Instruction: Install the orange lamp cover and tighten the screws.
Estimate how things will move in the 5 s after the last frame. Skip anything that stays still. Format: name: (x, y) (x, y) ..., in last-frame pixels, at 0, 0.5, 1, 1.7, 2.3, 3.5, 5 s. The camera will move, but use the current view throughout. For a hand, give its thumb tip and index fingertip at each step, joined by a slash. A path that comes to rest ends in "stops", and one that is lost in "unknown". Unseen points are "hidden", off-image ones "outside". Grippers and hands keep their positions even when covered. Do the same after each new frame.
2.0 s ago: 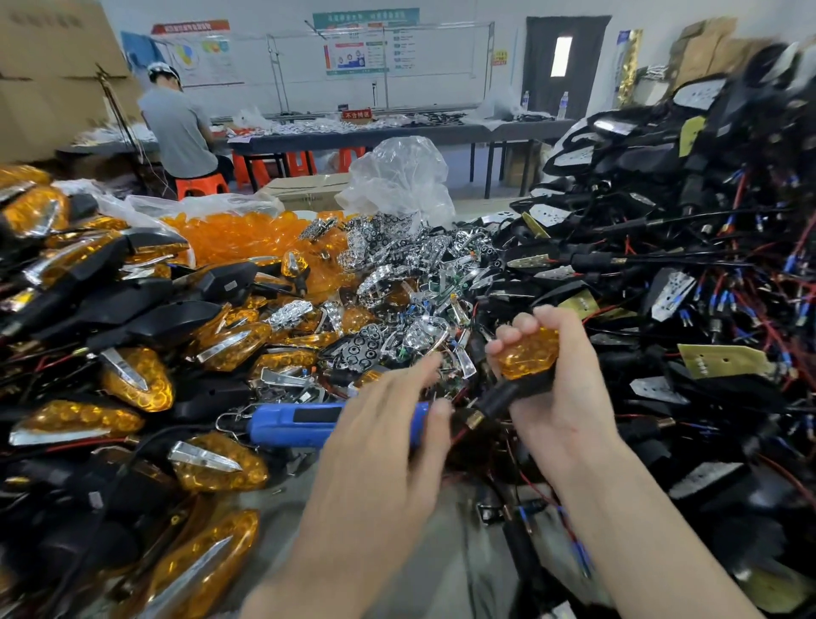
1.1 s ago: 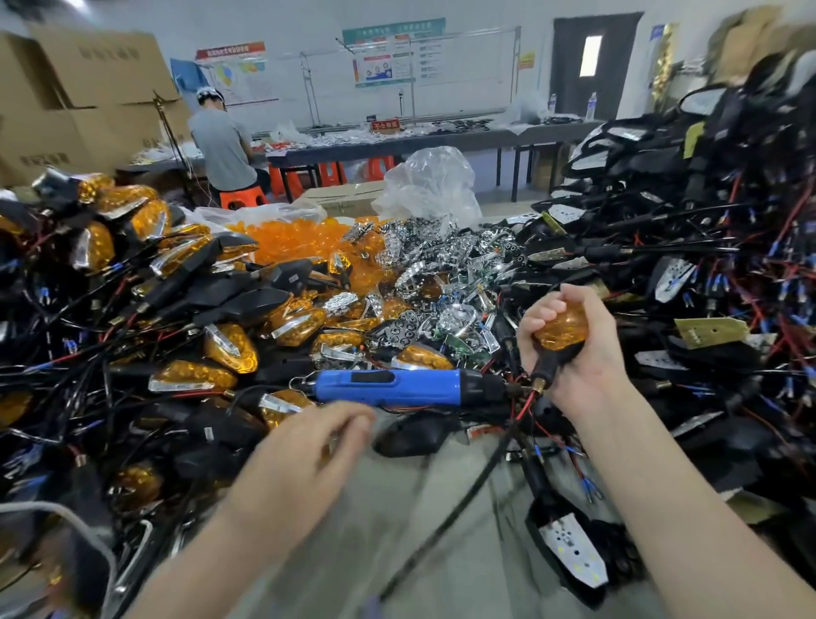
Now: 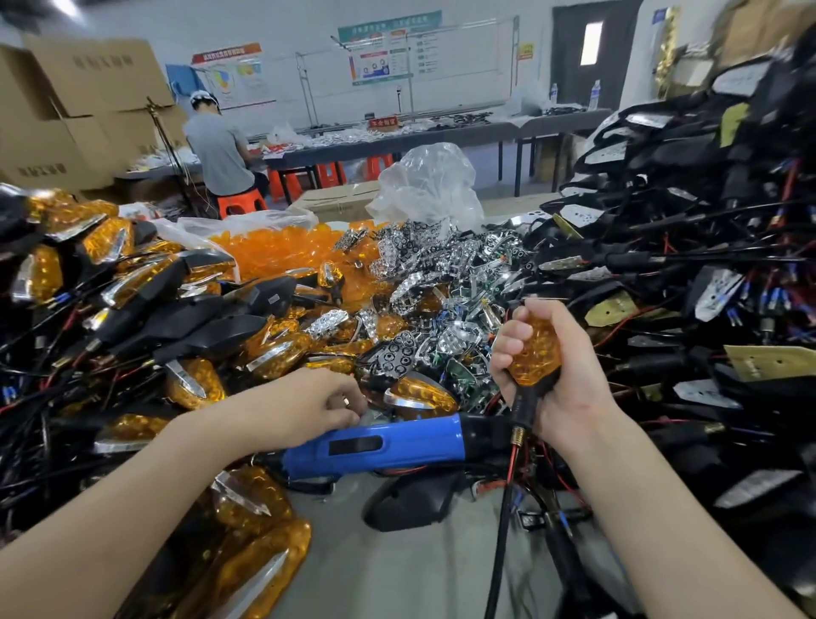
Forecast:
turn signal with orange lens: (534, 357) (531, 359) (526, 356) (503, 384) (502, 377) (502, 383) (508, 374)
chrome trim strip: hidden hidden hidden (457, 359) (481, 362) (481, 369) (486, 370)
left hand: (362, 414)/(369, 414) (380, 402)/(386, 389) (377, 326)/(373, 340) (467, 384)/(471, 350) (476, 386)/(482, 351) (486, 398)/(482, 348) (515, 422)/(493, 374)
right hand: (517, 299)/(522, 315) (515, 305)/(519, 320) (513, 297)/(520, 313) (501, 311)/(494, 345) (520, 306)/(484, 344) (515, 313)/(481, 346) (548, 312)/(505, 329)

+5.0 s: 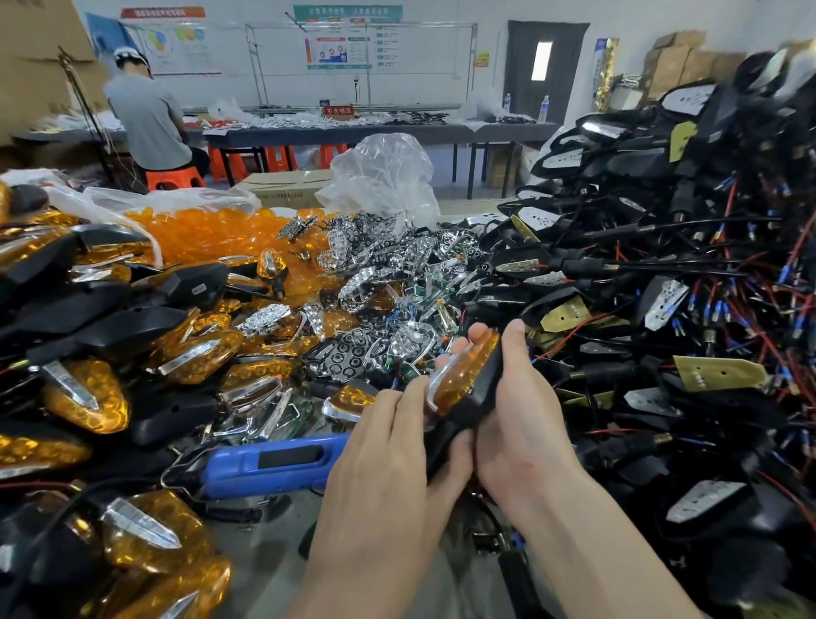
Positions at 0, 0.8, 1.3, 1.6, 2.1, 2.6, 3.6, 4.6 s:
turn signal with orange lens: (465, 383) (450, 402) (484, 390) (471, 389) (466, 392) (476, 380) (467, 401) (454, 399)
blue electric screwdriver: (306, 465) (306, 465) (306, 465) (306, 465) (306, 465) (306, 465) (339, 453) (240, 333)
left hand: (473, 437)/(449, 382) (430, 392)/(451, 484) (313, 413)/(318, 414) (323, 420)/(311, 415) (415, 351)/(420, 356) (463, 364)/(468, 373) (347, 410)/(332, 429) (207, 300)/(199, 283)
right hand: (509, 315)/(464, 333) (444, 327)/(426, 366) (485, 313)/(468, 338) (504, 317)/(451, 339) (491, 316)/(447, 344) (494, 331)/(445, 352) (474, 323)/(448, 362) (452, 338)/(437, 354)

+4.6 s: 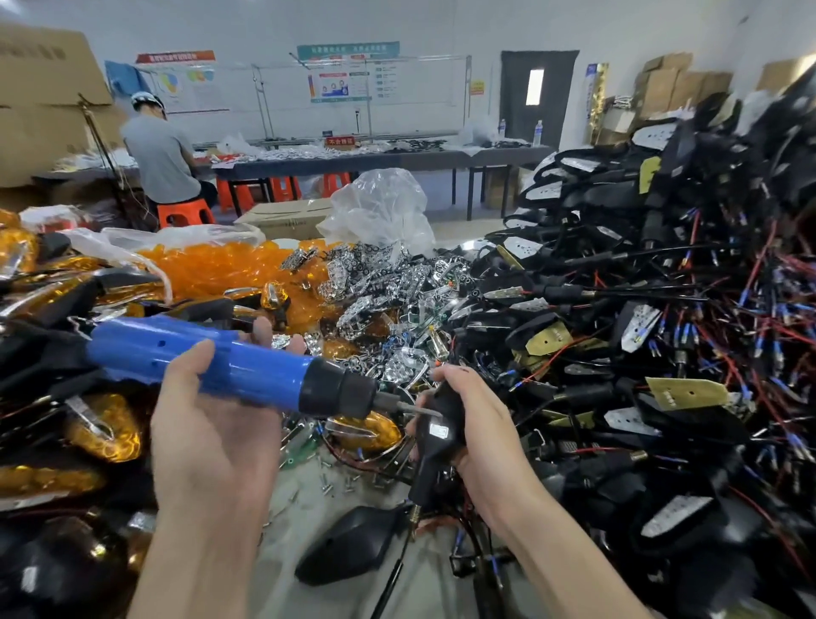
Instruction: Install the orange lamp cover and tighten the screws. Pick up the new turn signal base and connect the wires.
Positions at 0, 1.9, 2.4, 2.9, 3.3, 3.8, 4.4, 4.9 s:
turn signal with orange lens: (440, 424) (430, 448) (432, 440) (431, 423) (497, 374) (400, 343) (203, 133) (80, 252)
blue electric screwdriver: (242, 370) hidden (242, 414) (226, 421) (196, 410) (341, 453) (352, 472) (352, 472)
right hand: (438, 366)/(423, 382) (424, 392)/(416, 412) (426, 382)/(416, 402) (425, 377)/(415, 401) (541, 330)/(503, 339) (381, 278)/(356, 270) (239, 46)/(211, 77) (489, 310)/(485, 295)

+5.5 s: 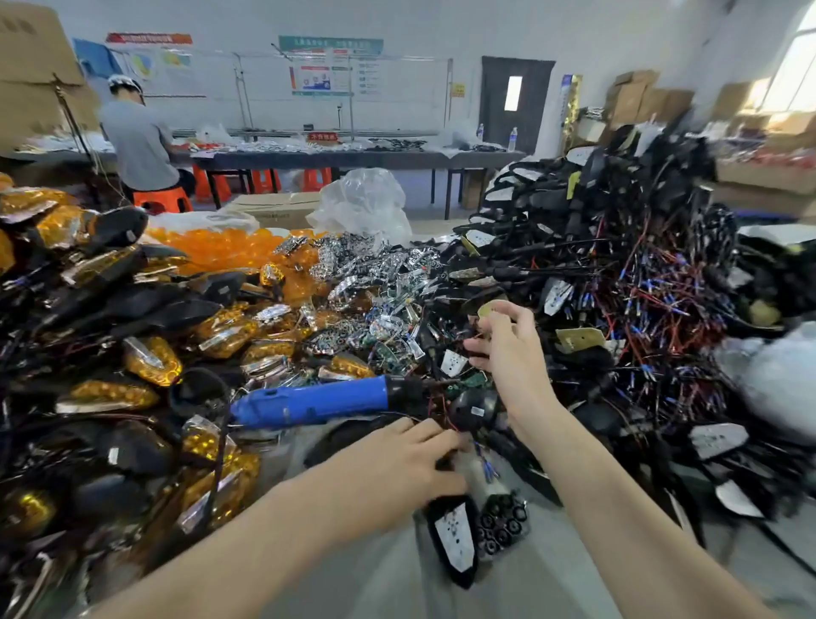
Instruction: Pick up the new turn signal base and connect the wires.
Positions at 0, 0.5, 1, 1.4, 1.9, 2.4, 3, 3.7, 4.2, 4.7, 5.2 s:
black signal base with white LED board: (453, 532) (428, 200) (449, 294) (459, 338) (485, 337) (496, 339) (464, 341) (456, 340) (425, 346) (426, 350) (452, 340)
left hand: (415, 485)/(466, 484) (448, 253)/(447, 233) (445, 330)/(440, 307) (417, 377)/(420, 358) (372, 384)/(380, 381) (336, 367)/(340, 384) (439, 375)/(430, 370) (434, 381)/(434, 351) (414, 366)/(430, 340) (418, 366)/(431, 334) (434, 388)/(430, 347)
right hand: (492, 315)/(488, 303) (513, 265)/(492, 252) (468, 256)/(444, 254) (468, 322)/(460, 315) (498, 322)/(488, 317) (506, 320)/(489, 315) (472, 323)/(464, 320) (463, 333)/(454, 324) (429, 350)/(412, 339) (419, 340)/(408, 338) (469, 327)/(446, 325)

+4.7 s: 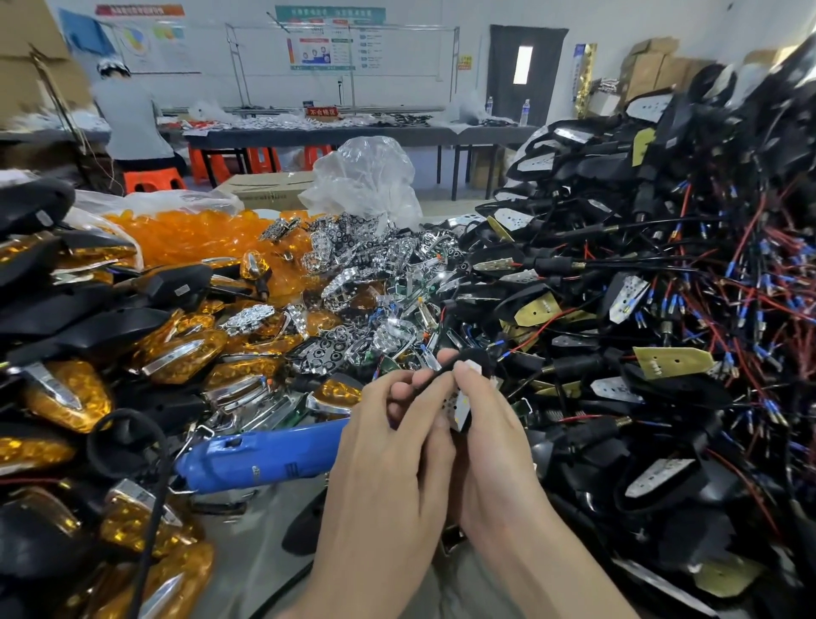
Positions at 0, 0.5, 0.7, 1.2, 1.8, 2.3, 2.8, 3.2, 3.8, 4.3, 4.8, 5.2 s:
black signal base with white LED board: (462, 393) (502, 375) (496, 377) (495, 378) (507, 384) (500, 385) (478, 390) (467, 390) (472, 384) (483, 384) (475, 386) (473, 386)
left hand: (450, 418)/(467, 363) (472, 448)/(465, 382) (462, 442)/(466, 417) (462, 440)/(447, 441) (452, 438)/(470, 392) (444, 435)/(447, 384) (463, 431)/(456, 397) (448, 449)/(462, 387) (447, 454)/(465, 388) (269, 366)/(283, 351) (296, 452)/(317, 420) (273, 405)/(288, 392)
right hand: (444, 364)/(430, 364) (516, 346)/(483, 343) (508, 346)/(478, 343) (502, 349)/(480, 348) (522, 359)/(491, 359) (515, 359)/(483, 358) (496, 360)/(461, 370) (482, 364)/(426, 377) (475, 362)/(442, 377) (493, 360)/(468, 366) (487, 362)/(464, 362) (484, 362)/(461, 362)

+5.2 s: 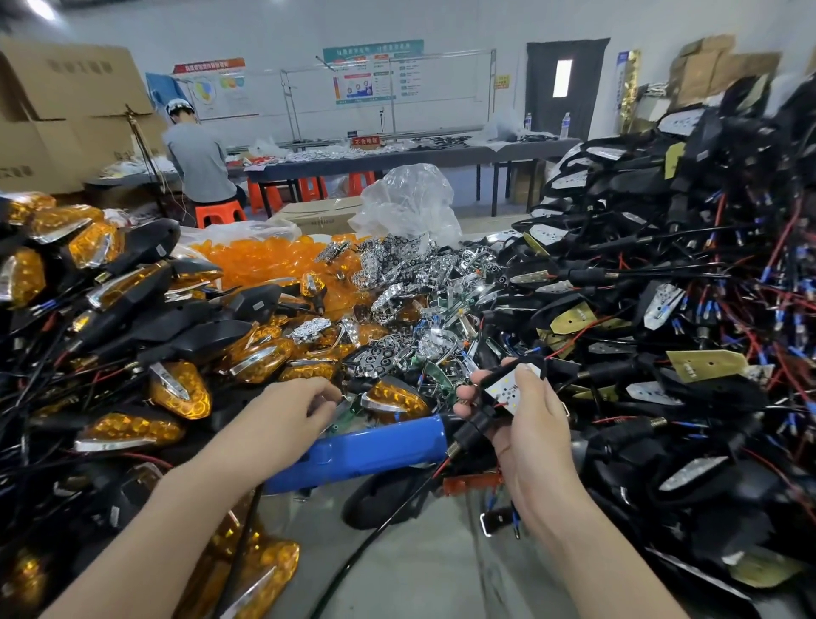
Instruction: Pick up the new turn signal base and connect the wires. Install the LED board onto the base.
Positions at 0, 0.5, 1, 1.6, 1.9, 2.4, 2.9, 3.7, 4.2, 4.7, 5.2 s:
black signal base with white LED board: (509, 387) (507, 389) (503, 391) (503, 390) (502, 389) (513, 383) (526, 377) (524, 379) (513, 381) (525, 380) (515, 381)
chrome perforated reflector: hidden hidden hidden hidden hidden hidden hidden (410, 314) (409, 353) (414, 386) (370, 372)
left hand: (334, 402)/(345, 392) (373, 418)/(390, 405) (342, 370)/(357, 378) (339, 396)/(340, 387) (349, 400)/(343, 391) (356, 361)/(359, 366) (431, 313)/(429, 322) (405, 311)/(413, 296) (415, 349)/(406, 324) (442, 386)/(436, 399) (361, 352)/(393, 348)
right hand: (519, 366)/(498, 365) (518, 365)/(494, 366) (513, 367)/(491, 367) (513, 367)/(493, 367) (514, 366)/(493, 366) (524, 362)/(502, 365) (536, 358)/(512, 359) (534, 359)/(511, 359) (521, 357)/(501, 358) (533, 358)/(508, 356) (525, 359)/(506, 357)

